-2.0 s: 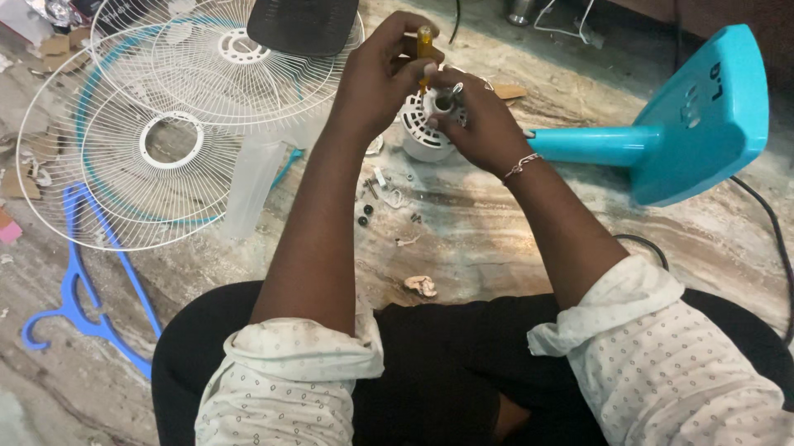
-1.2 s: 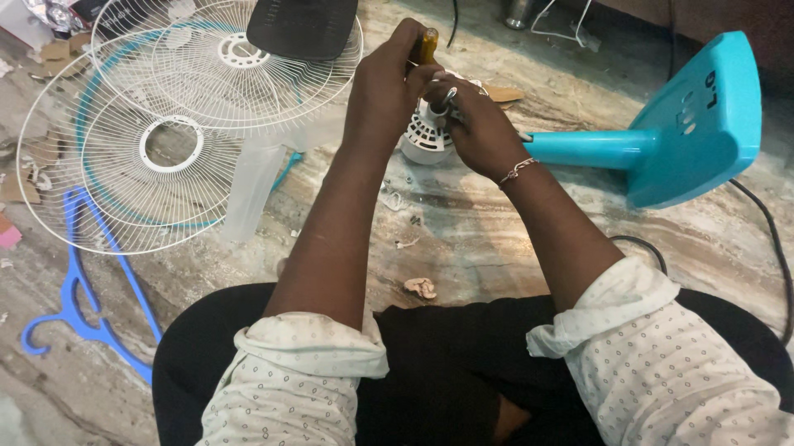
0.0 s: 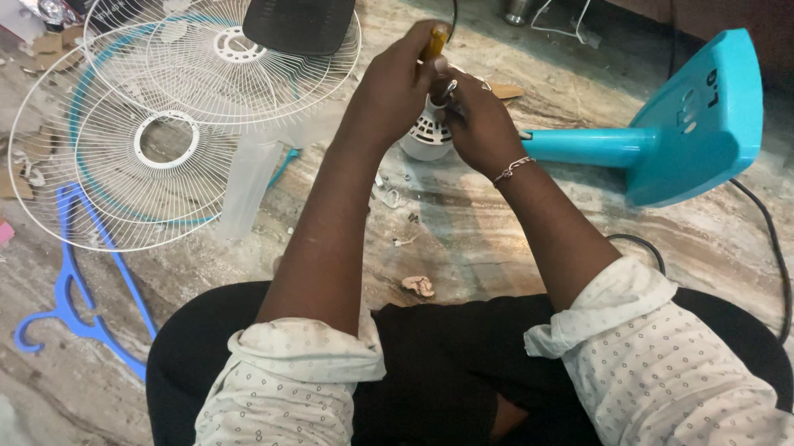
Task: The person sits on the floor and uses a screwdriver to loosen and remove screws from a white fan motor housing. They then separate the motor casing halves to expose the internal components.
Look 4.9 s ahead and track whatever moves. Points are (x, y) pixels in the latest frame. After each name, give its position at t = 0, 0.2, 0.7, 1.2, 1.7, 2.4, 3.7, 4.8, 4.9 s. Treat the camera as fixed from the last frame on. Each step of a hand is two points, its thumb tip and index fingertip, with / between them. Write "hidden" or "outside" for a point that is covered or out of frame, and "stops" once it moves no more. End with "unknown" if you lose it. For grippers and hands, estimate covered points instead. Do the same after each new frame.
yellow-handled screwdriver: (433, 51) (436, 53) (423, 56) (419, 55) (411, 43) (415, 59) (419, 62) (398, 48) (396, 48)
left hand: (440, 62)/(435, 31) (448, 66)/(436, 57) (430, 50)/(435, 13) (430, 51)/(425, 23) (441, 46)/(399, 35) (424, 50)/(423, 23) (429, 32)/(431, 8) (393, 32)/(391, 8) (395, 32)/(395, 4)

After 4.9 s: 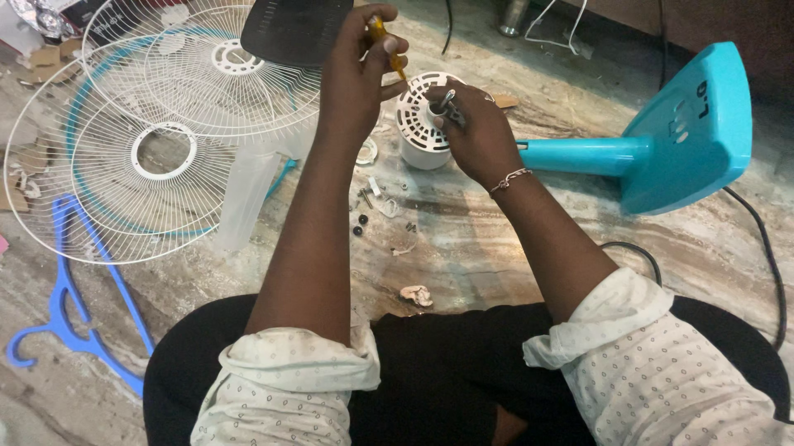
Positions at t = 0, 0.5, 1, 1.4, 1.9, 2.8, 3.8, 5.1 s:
yellow-handled screwdriver: (393, 58) (402, 58) (413, 59) (407, 52) (408, 56) (410, 61) (401, 54) (433, 60)
left hand: (392, 43)/(392, 16) (408, 65)/(411, 22) (425, 70)/(422, 41) (413, 67)/(422, 14) (415, 67)/(421, 33) (430, 70)/(397, 45) (428, 62)/(396, 43) (474, 144)/(431, 61)
right hand: (436, 123)/(432, 95) (435, 123)/(430, 93) (434, 123)/(430, 93) (435, 121)/(430, 91) (435, 122)/(430, 93) (432, 122)/(423, 97) (426, 104)/(441, 68) (432, 48)/(417, 6)

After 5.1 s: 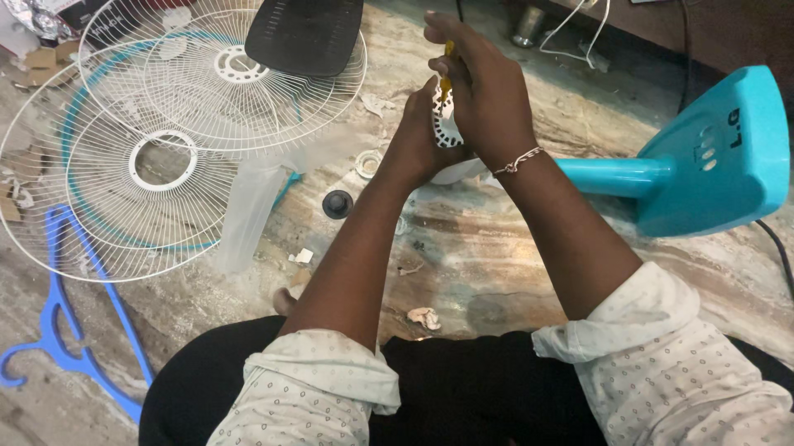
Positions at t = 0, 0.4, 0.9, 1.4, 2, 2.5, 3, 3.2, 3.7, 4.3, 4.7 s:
yellow-handled screwdriver: (447, 72) (462, 73) (448, 59) (458, 59) (451, 62) (455, 64) (461, 66) (447, 61) (456, 64) (457, 65) (456, 58)
right hand: (445, 60)/(432, 19) (449, 62)/(450, 11) (427, 78)/(433, 29) (453, 69)/(449, 17) (443, 69)/(437, 14) (460, 69)/(444, 15) (453, 62)/(451, 10) (449, 72)/(439, 9) (456, 68)/(449, 3) (456, 70)/(444, 11) (436, 74)/(443, 26)

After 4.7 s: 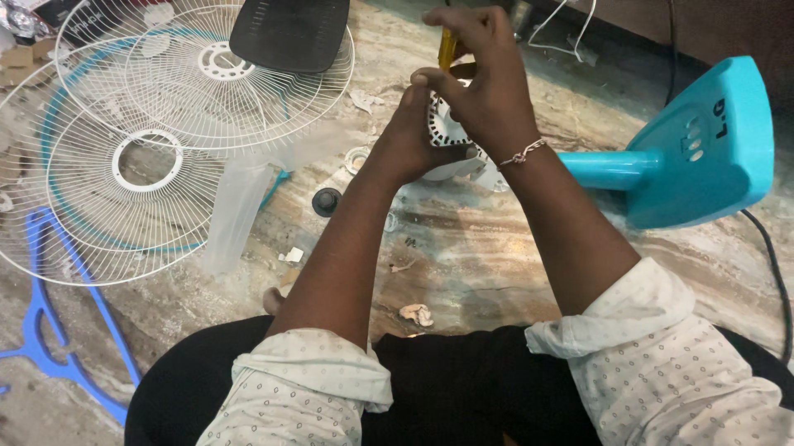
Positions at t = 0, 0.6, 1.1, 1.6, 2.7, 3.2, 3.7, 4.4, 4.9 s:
yellow-handled screwdriver: (447, 55) (443, 54) (437, 64) (448, 65) (454, 66) (491, 33) hidden hidden hidden
left hand: (474, 157)/(442, 69) (476, 156)/(447, 66) (473, 158)/(446, 78) (478, 157)/(448, 68) (434, 129)/(435, 82) (431, 106)/(430, 97) (426, 112)/(425, 106) (418, 106)/(417, 98) (419, 113)/(416, 103)
right hand: (427, 71)/(433, 23) (438, 72)/(433, 18) (439, 70)/(419, 16) (444, 65)/(434, 8) (452, 63)/outside (484, 35)/(494, 1) (481, 97)/(456, 57) (466, 108)/(442, 71) (460, 108)/(437, 78)

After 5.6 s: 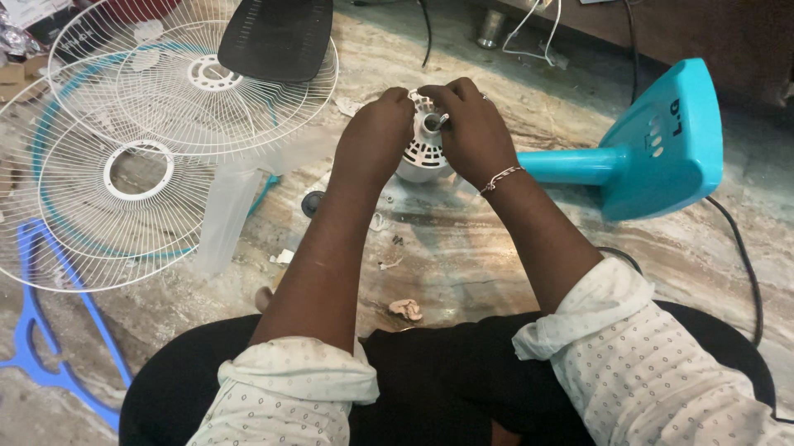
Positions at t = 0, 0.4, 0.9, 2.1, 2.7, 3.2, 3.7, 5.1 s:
yellow-handled screwdriver: hidden hidden hidden (451, 118) (438, 188) (429, 239) stops
left hand: (401, 126)/(405, 110) (408, 121)/(399, 110) (382, 195)/(380, 194) (451, 183)/(409, 95) (437, 161)/(394, 83) (439, 163)/(393, 80) (434, 162)/(389, 81) (433, 173)/(421, 84)
right hand: (451, 123)/(423, 94) (442, 143)/(416, 110) (426, 130)/(422, 115) (454, 138)/(433, 93) (430, 185)/(428, 187) (414, 214)/(406, 201) (455, 156)/(473, 149) (435, 170)/(437, 143)

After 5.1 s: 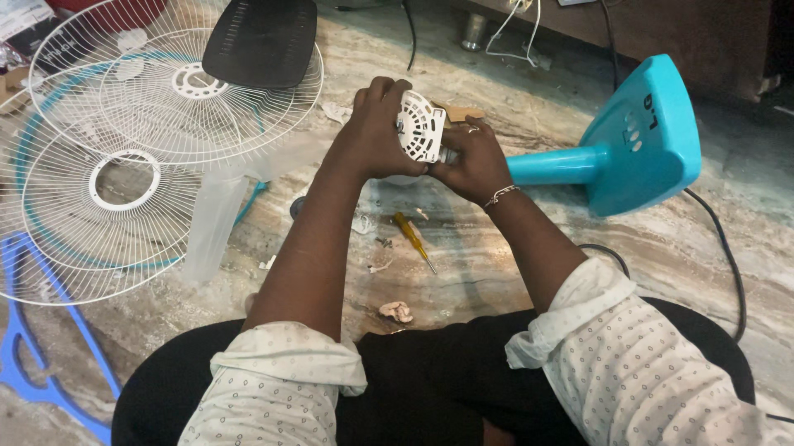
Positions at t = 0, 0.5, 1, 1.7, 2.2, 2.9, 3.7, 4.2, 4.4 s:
white fan motor housing: (419, 130) (419, 139) (422, 136) (406, 138) (407, 132) (405, 130) (405, 125) stops
left hand: (421, 172)/(407, 84) (425, 174)/(406, 89) (435, 170)/(413, 84) (434, 135)/(376, 104) (438, 132)/(371, 93) (409, 131)/(390, 134) (425, 107)/(388, 122) (403, 107)/(393, 119) (405, 107)/(394, 120)

